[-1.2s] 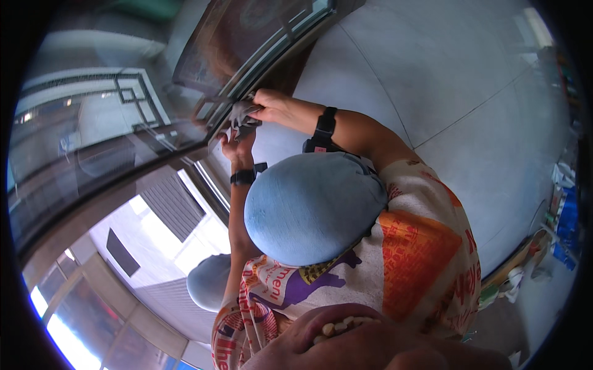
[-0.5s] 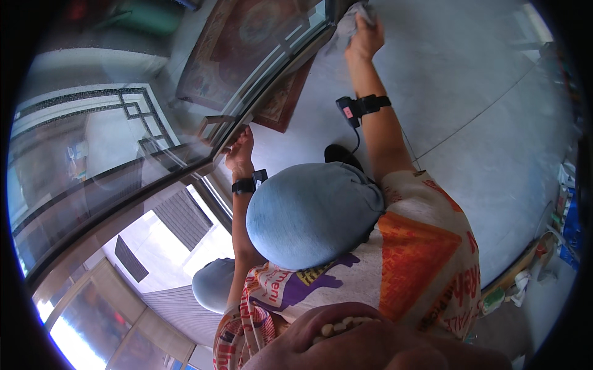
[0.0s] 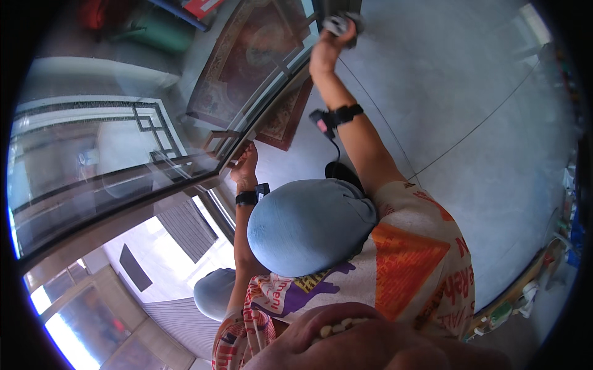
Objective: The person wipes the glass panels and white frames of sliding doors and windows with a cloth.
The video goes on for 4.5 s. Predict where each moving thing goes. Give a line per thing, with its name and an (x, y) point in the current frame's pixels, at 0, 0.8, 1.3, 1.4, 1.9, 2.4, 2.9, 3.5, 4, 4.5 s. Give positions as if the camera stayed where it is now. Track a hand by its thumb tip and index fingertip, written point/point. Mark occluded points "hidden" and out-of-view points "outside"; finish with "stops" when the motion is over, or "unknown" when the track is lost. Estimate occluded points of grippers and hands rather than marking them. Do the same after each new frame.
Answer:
gray cleaning cloth: (340, 25) outside outside outside outside outside outside outside hidden hidden
left hand: (226, 153)/(227, 140) (230, 150)/(234, 136) (230, 152)/(233, 137) (229, 151)/(232, 137) (230, 152)/(234, 137) (227, 150)/(229, 137) (231, 149)/(237, 133) (231, 149)/(233, 135) (230, 149)/(234, 132) (231, 146)/(235, 131)
right hand: (329, 25)/(350, 19) outside unknown

